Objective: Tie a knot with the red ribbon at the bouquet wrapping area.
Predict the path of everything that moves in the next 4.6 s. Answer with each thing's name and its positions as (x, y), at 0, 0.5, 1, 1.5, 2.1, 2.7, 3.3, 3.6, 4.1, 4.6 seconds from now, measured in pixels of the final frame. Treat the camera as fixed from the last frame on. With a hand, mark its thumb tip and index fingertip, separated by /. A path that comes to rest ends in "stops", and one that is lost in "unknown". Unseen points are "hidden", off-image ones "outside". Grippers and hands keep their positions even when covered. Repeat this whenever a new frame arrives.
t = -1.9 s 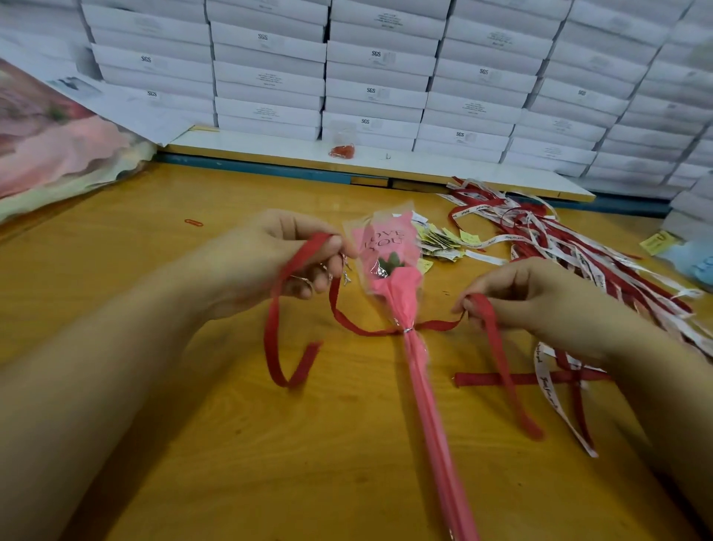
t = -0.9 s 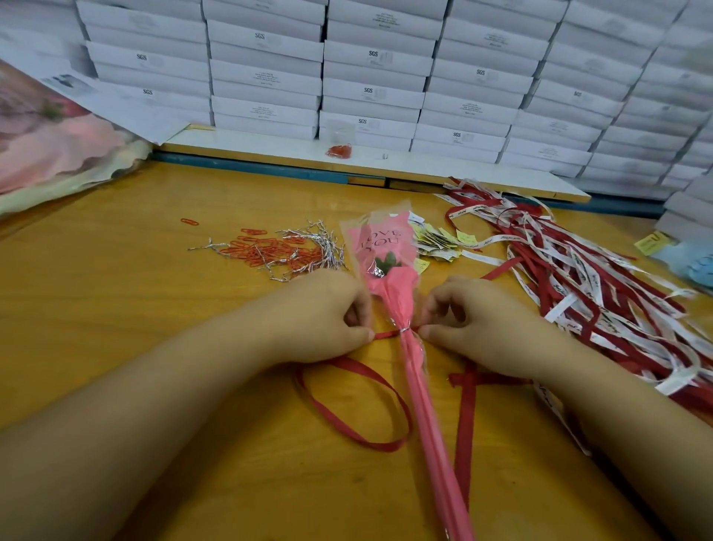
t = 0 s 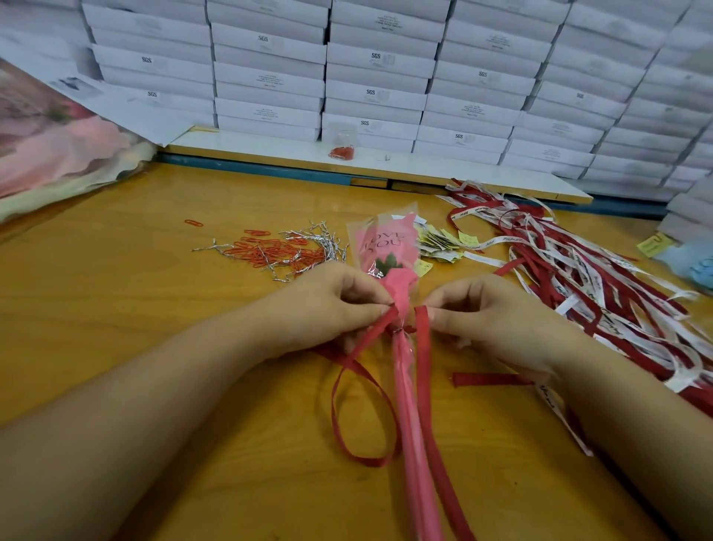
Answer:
red ribbon: (405, 327) (414, 316) (400, 313) (399, 323) (395, 317) stops
left hand: (385, 311)/(400, 328) (400, 318)/(403, 301) (385, 307)/(394, 308) (390, 321)/(418, 317) (382, 309)/(395, 314) (387, 315)/(392, 309) (375, 310)/(389, 304) (401, 313)/(392, 306) (404, 313)/(392, 307) (401, 309)/(404, 318)
right hand: (418, 317)/(415, 329) (405, 310)/(404, 311) (400, 329)/(396, 308) (405, 313)/(399, 319) (406, 340)/(426, 326) (395, 326)/(406, 338) (398, 308)/(416, 311) (446, 312)/(447, 324) (495, 276)/(494, 313) (387, 328)/(384, 302)

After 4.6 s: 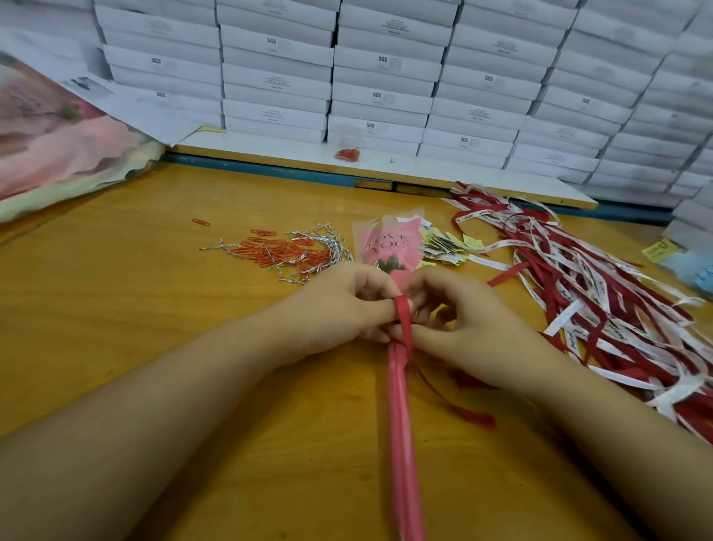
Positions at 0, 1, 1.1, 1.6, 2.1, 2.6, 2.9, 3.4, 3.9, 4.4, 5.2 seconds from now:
red ribbon: (404, 318) (399, 305) (396, 305) (382, 306) (381, 311) (395, 325) (249, 300) (399, 329) (401, 327) (406, 306) (407, 318)
left hand: (406, 311)/(408, 319) (401, 255)/(425, 266) (392, 245)/(413, 260) (326, 201)/(353, 227) (207, 164)/(273, 192) (406, 306)/(401, 300) (407, 317)/(395, 327) (389, 314)/(375, 326) (379, 334)/(366, 349) (396, 287)/(408, 307) (401, 321)/(410, 325)
right hand: (392, 330)/(389, 304) (385, 331)/(391, 339) (388, 333)/(396, 338) (390, 330)/(390, 326) (394, 329)/(394, 311) (393, 334)/(392, 315) (398, 328)/(400, 313) (412, 326)/(404, 323) (419, 319)/(427, 343) (419, 315)/(404, 322) (400, 306)/(396, 297)

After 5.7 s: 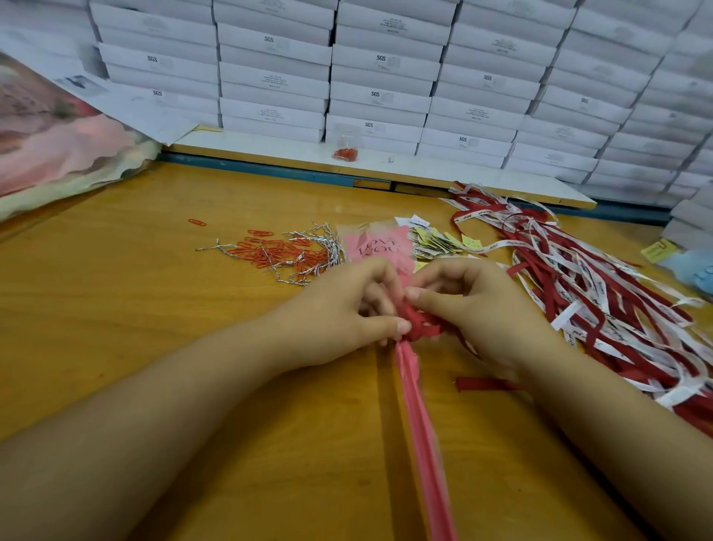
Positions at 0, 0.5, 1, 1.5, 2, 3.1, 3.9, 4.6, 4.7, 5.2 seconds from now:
pink wrapped rose bouquet: (405, 352) (399, 348) (396, 330) (397, 345) (394, 348) (403, 355) (400, 352) (402, 351) (399, 350) (381, 337)
red ribbon: (418, 323) (415, 323) (400, 292) (394, 309) (393, 309) (395, 330) (394, 323) (395, 321) (391, 321) (381, 313)
left hand: (409, 327)/(404, 308) (406, 323)/(411, 319) (395, 288)/(395, 294) (395, 300)/(395, 299) (393, 302)/(394, 302) (382, 318)/(402, 301) (388, 317)/(397, 310) (385, 336)/(397, 313) (383, 332)/(396, 312) (351, 304)/(371, 305)
right hand: (398, 299)/(402, 296) (407, 299)/(402, 299) (409, 299)/(408, 309) (393, 328)/(386, 323) (392, 330)/(401, 317) (393, 322)/(400, 317) (394, 320)/(401, 320) (392, 322)/(395, 313) (391, 324)/(394, 312) (403, 303)/(404, 310)

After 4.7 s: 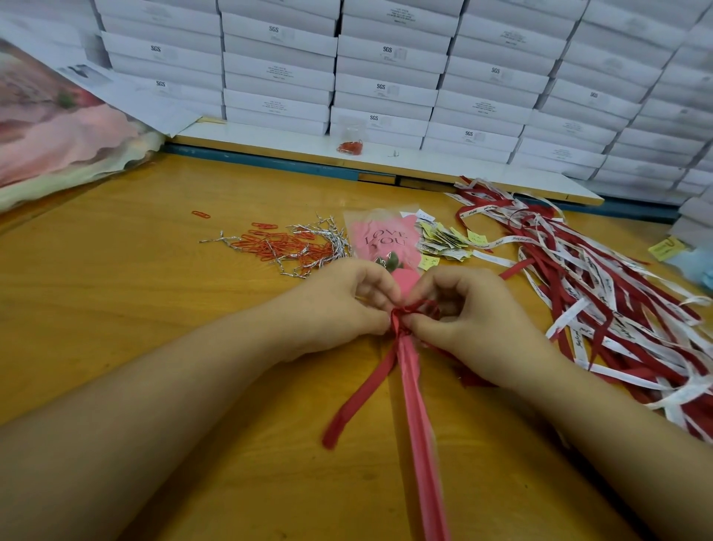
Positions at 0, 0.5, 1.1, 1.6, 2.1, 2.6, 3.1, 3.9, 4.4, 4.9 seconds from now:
pink wrapped rose bouquet: (405, 347) (388, 333) (378, 318) (379, 317) (376, 316) (386, 322) (419, 345) (444, 360) (458, 382) (458, 382)
red ribbon: (398, 317) (389, 309) (381, 298) (381, 298) (383, 298) (385, 303) (370, 381) (424, 346) (452, 369) (452, 369)
left hand: (390, 328)/(404, 308) (358, 300)/(378, 301) (325, 284)/(341, 279) (320, 276)/(345, 269) (367, 286)/(393, 264) (379, 307)/(349, 311) (416, 350)/(394, 350) (319, 244)/(325, 247) (302, 240)/(304, 250) (318, 230)/(303, 266)
right hand: (398, 321)/(401, 308) (411, 299)/(411, 306) (427, 306)/(428, 317) (422, 297)/(425, 308) (411, 301)/(411, 302) (419, 295)/(425, 307) (390, 306)/(380, 308) (425, 331)/(407, 340) (480, 322)/(441, 315) (444, 249)/(449, 239)

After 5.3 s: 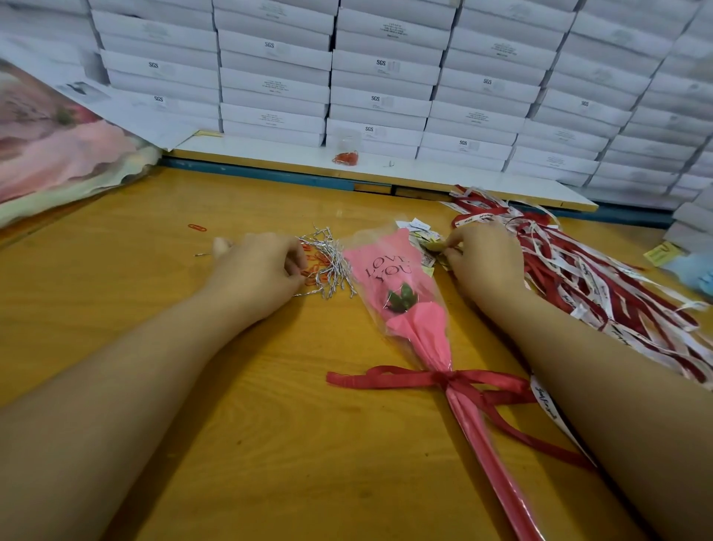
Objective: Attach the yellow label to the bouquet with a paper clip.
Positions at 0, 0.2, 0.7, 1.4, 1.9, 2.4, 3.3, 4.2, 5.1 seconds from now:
pink wrapped rose bouquet: (455, 393) (455, 393) (455, 393) (455, 393) (496, 394) (483, 431) (485, 433) (478, 432) (477, 445)
yellow paper label: (433, 245) (430, 245) (461, 230) (401, 229) (413, 203) (403, 200) (386, 248) (365, 271) (363, 286)
red paper clip: hidden hidden hidden (317, 242) (334, 247) (352, 253) (347, 250) (351, 244) (362, 259)
left hand: (302, 262)/(302, 264) (303, 261)/(313, 261) (305, 251)/(313, 244) (319, 240)/(322, 240) (350, 250)/(350, 252) (350, 259)/(355, 256) (347, 255)/(351, 256) (351, 246)/(347, 248) (361, 258)/(355, 263)
right hand: (451, 242)/(448, 242) (445, 239)/(455, 244) (465, 221)/(466, 217) (402, 236)/(399, 224) (405, 270)/(409, 200) (414, 235)/(400, 208) (385, 252)/(372, 234) (377, 277)/(367, 246) (366, 263)/(375, 265)

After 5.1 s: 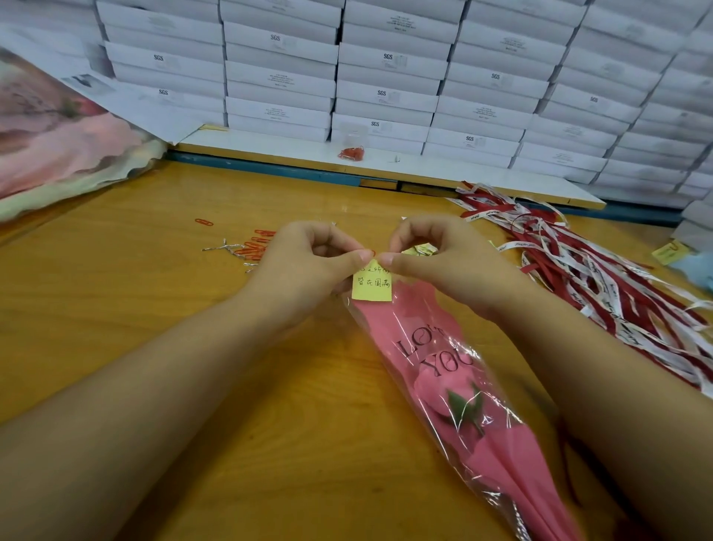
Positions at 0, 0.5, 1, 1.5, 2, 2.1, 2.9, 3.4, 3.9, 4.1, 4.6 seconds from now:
pink wrapped rose bouquet: (485, 441) (484, 442) (489, 446) (497, 453) (497, 450) (496, 450) (493, 448) (500, 456) (506, 461) (511, 462) (504, 460)
yellow paper label: (372, 281) (370, 283) (374, 288) (378, 292) (388, 281) (389, 281) (387, 282) (389, 275) (390, 279) (393, 282) (389, 278)
red paper clip: (371, 253) (377, 255) (381, 252) (384, 255) (387, 251) (387, 250) (386, 240) (396, 226) (385, 239) (389, 244) (390, 242)
left hand: (370, 252)/(364, 257) (377, 253)/(375, 254) (382, 255)/(382, 256) (383, 255)/(381, 262) (387, 259)/(383, 263) (387, 259)/(383, 265) (389, 273)/(379, 253) (382, 254)/(395, 253) (386, 255)/(400, 257) (387, 255)/(392, 245) (385, 250)/(396, 249)
right hand: (376, 258)/(385, 260) (374, 267)/(374, 252) (375, 266)/(379, 268) (375, 271)/(371, 250) (384, 243)/(379, 247) (385, 235)/(384, 262) (398, 225)/(394, 251) (409, 224)/(407, 234) (394, 231)/(390, 243) (398, 235)/(394, 246) (390, 221)/(385, 238)

